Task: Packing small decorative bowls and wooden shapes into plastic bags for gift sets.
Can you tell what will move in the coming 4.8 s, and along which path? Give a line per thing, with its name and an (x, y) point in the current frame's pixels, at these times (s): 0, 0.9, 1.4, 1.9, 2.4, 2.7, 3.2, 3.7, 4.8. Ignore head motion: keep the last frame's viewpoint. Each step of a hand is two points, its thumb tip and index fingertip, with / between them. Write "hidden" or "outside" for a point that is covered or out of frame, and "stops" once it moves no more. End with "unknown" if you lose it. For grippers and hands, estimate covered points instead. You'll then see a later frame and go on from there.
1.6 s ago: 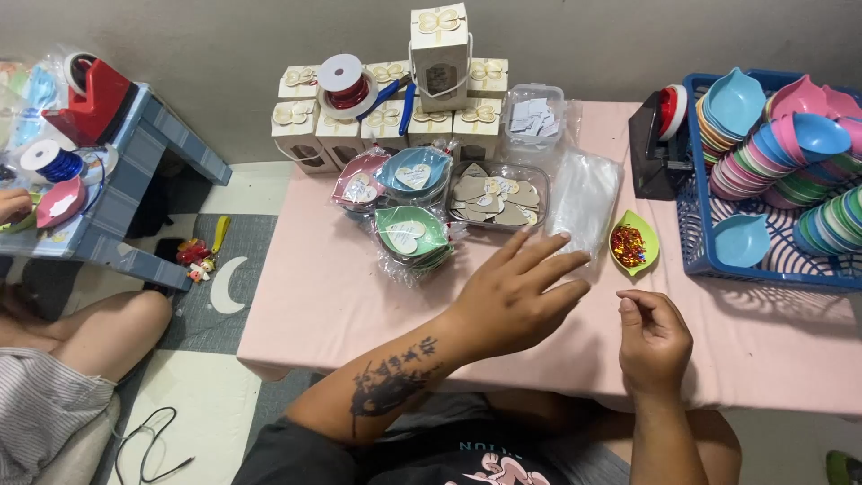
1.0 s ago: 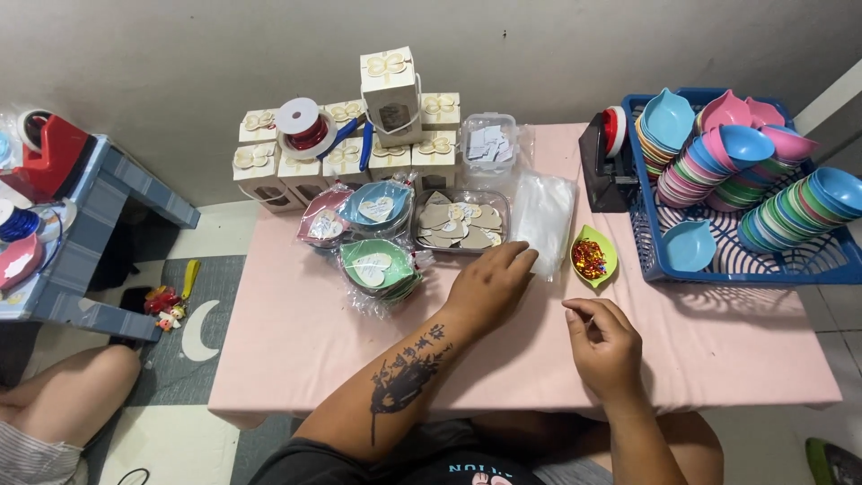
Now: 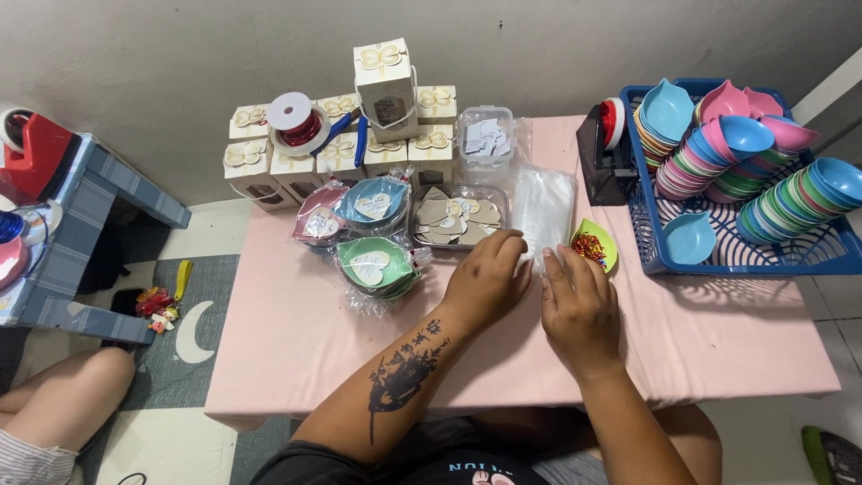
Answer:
blue leaf-shaped bowl: (688, 238) (688, 238) (688, 238) (688, 238) (688, 238) (688, 238) (689, 241) (676, 258) (570, 279)
clear plastic bag: (543, 220) (528, 262) (565, 280) (548, 268) (541, 268) (529, 259) (528, 258) (505, 257) (544, 271)
left hand: (528, 260)/(523, 253) (483, 258)/(492, 266) (553, 294)/(554, 268) (538, 255)/(535, 253) (558, 270)/(553, 269) (555, 273)/(551, 275) (552, 269)/(548, 271) (532, 251)/(533, 257) (561, 281)/(540, 245)
right hand: (548, 275)/(544, 252) (549, 276)/(548, 258) (590, 271)/(589, 266) (564, 282)/(570, 270) (597, 275)/(596, 263) (720, 221)/(717, 198) (710, 221)/(718, 213) (728, 253)/(734, 259) (601, 290)/(601, 290)

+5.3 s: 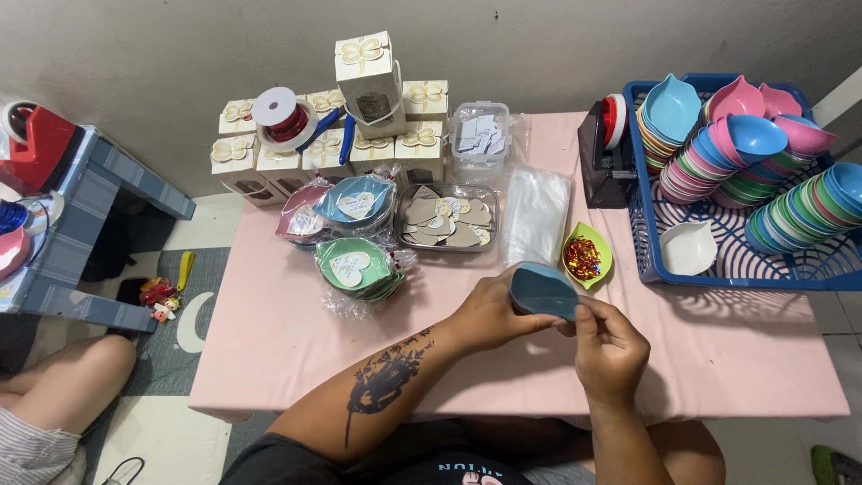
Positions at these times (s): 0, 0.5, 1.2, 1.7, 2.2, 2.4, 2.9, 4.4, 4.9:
blue leaf-shaped bowl: (547, 292) (546, 282) (532, 283) (536, 285) (521, 278) (494, 273) (478, 270) (496, 256) (493, 247)
clear plastic bag: (533, 288) (538, 281) (532, 285) (538, 289) (526, 284) (502, 281) (487, 282) (504, 264) (502, 251)
heart-shaped printed tag: hidden hidden hidden hidden hidden hidden hidden (567, 218) (579, 274)
left hand: (558, 323)/(550, 279) (531, 273)/(543, 255) (511, 266)/(531, 242) (530, 270)/(539, 277) (526, 270)/(529, 256) (510, 256)/(526, 252) (496, 255)/(503, 252) (498, 242)/(499, 247) (487, 231)/(491, 222)
right hand: (579, 307)/(577, 299) (590, 305)/(584, 297) (568, 316)/(563, 300) (579, 315)/(571, 297) (574, 311)/(561, 293) (621, 257)/(590, 273) (488, 225)/(488, 208) (581, 225)/(587, 211) (589, 283)/(604, 272)

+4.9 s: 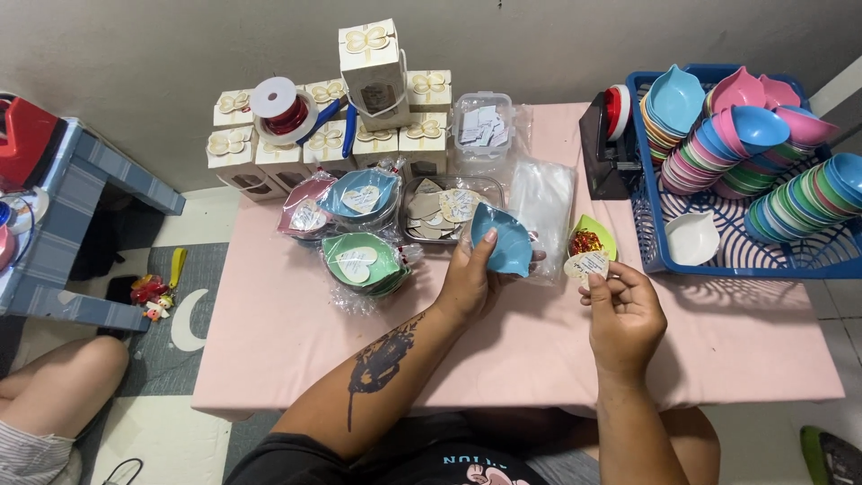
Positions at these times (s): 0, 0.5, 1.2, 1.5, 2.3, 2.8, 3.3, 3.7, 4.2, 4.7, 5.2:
blue leaf-shaped bowl: (502, 241) (522, 252) (533, 256) (537, 260) (562, 263) (536, 285) (535, 286) (546, 296) (543, 303) (537, 300) (521, 300)
clear plastic bag: (510, 245) (528, 255) (535, 259) (542, 264) (562, 263) (544, 283) (543, 286) (551, 294) (549, 303) (544, 301) (531, 301)
heart-shaped printed tag: (586, 267) (577, 270) (553, 276) (543, 272) (559, 267) (534, 282) (533, 285) (537, 291) (542, 299) (536, 302) (520, 298)
left hand: (496, 225)/(498, 216) (523, 249)/(510, 225) (547, 264)/(522, 232) (538, 262)/(522, 238) (532, 274)/(513, 224) (543, 302)/(547, 248) (535, 296)/(543, 252) (535, 296)/(558, 266) (550, 319)/(556, 269) (541, 317)/(553, 278) (529, 319)/(535, 286)
right hand: (597, 276)/(611, 264) (588, 276)/(605, 273) (598, 285)/(582, 279) (553, 295)/(562, 279) (611, 280)/(604, 280) (573, 286)/(570, 291) (575, 290)/(569, 291) (564, 296)/(578, 260) (571, 285)/(568, 284) (571, 292)/(563, 296) (539, 338)/(550, 300)

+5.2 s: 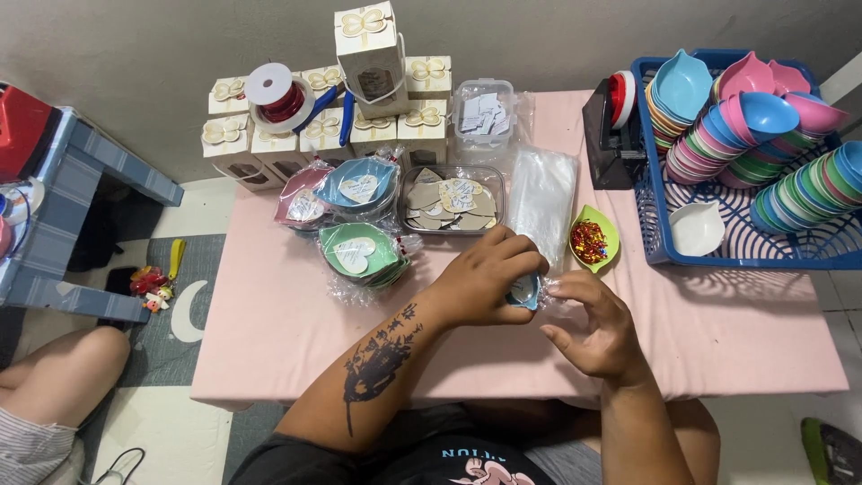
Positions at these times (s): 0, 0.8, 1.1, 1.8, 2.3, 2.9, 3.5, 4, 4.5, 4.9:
blue leaf-shaped bowl: (523, 290) (530, 291) (532, 289) (532, 292) (531, 295) (524, 283) (540, 278) (543, 281) (542, 278) (535, 277)
clear plastic bag: (532, 291) (536, 292) (536, 290) (560, 280) (535, 296) (528, 284) (544, 279) (545, 283) (546, 279) (550, 285)
left hand: (531, 309)/(536, 276) (529, 298)/(543, 270) (530, 293)/(546, 264) (550, 274)/(549, 267) (547, 285)/(556, 275) (541, 310)/(548, 261) (557, 293)/(563, 257) (556, 305)/(564, 248) (542, 289)/(557, 260) (546, 284)/(541, 287)
right hand: (540, 328)/(552, 289) (554, 292)/(557, 289) (554, 286)/(552, 285) (572, 270)/(572, 271) (552, 295)/(545, 300) (551, 295)/(548, 298) (568, 275)/(571, 275) (563, 286)/(568, 290) (560, 284)/(564, 289) (560, 281)/(560, 278)

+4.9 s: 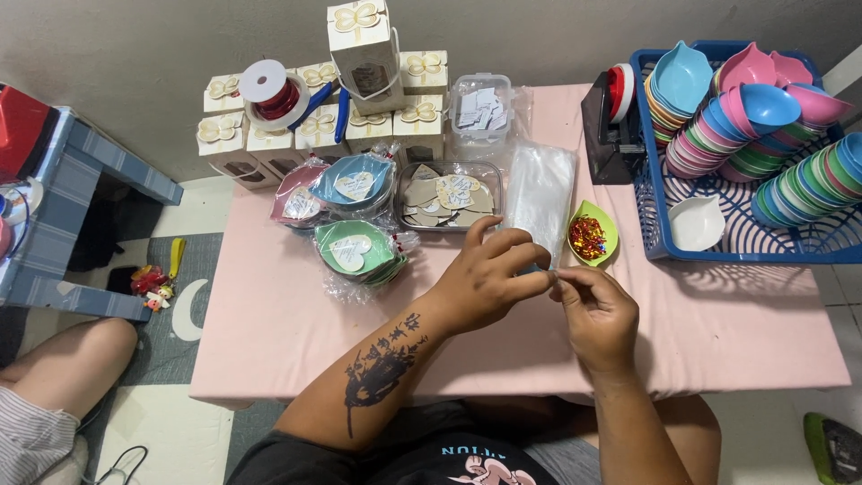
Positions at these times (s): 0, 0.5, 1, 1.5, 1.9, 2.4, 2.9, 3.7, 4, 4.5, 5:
blue leaf-shaped bowl: (533, 273) (527, 282) (542, 288) (532, 305) (521, 316) (522, 326) (528, 325) (524, 328) (522, 328) (527, 325) (533, 319)
clear plastic bag: (548, 282) (531, 284) (546, 288) (533, 305) (518, 320) (522, 330) (528, 329) (524, 332) (522, 332) (527, 329) (535, 325)
heart-shaped printed tag: hidden hidden hidden hidden (504, 322) (512, 335) (521, 333) (516, 333) (514, 332) (522, 327) (527, 322)
red metallic twist tie: hidden hidden hidden hidden hidden hidden hidden hidden hidden (587, 242) (567, 284)
left hand: (545, 280)/(539, 284) (546, 323)/(556, 258) (544, 303)/(544, 270) (548, 294)/(548, 282) (543, 304)/(543, 296) (547, 304)/(549, 301) (562, 305)/(559, 302) (554, 302)/(549, 304) (553, 303)/(549, 304) (559, 301)/(554, 302) (560, 295)/(558, 295)
right hand: (559, 278)/(558, 274) (553, 291)/(554, 294) (558, 280)/(556, 276) (550, 284)/(547, 285) (548, 286)/(542, 286) (553, 282)/(550, 279) (559, 282)/(557, 279) (596, 235)/(595, 224) (587, 237)/(587, 231) (589, 234)/(588, 229) (573, 288)/(573, 293)

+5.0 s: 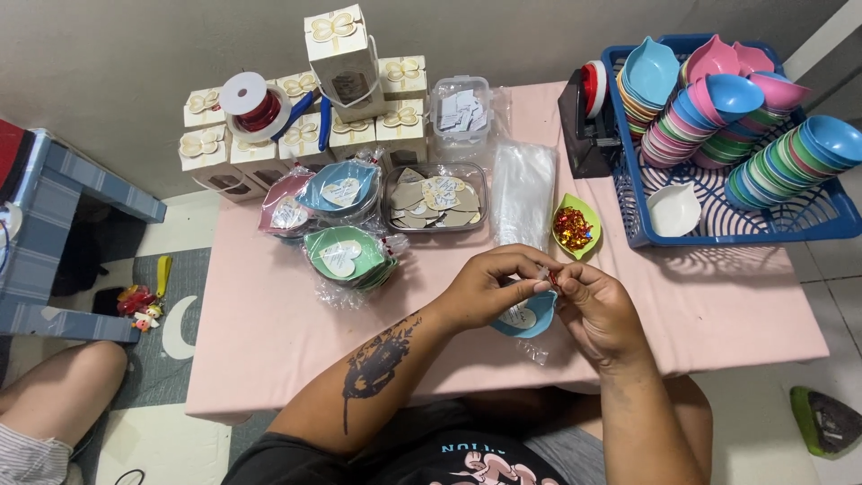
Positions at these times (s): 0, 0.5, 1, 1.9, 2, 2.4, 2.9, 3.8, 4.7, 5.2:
heart-shaped printed tag: (517, 315) (515, 315) (516, 314) (513, 313) (515, 314) (502, 321) (501, 320) (499, 318) hidden hidden
red metallic twist tie: (554, 276) (550, 278) (550, 277) (550, 276) (552, 278) (543, 291) (543, 289) (540, 285) stops
right hand: (559, 280)/(560, 285) (558, 272)/(556, 278) (560, 272)/(558, 277) (558, 274)/(558, 280) (559, 274)/(560, 279) (547, 294)/(549, 297) (546, 292)/(548, 293) (541, 288)/(541, 275) (546, 284)/(547, 284) (546, 283)/(546, 280)

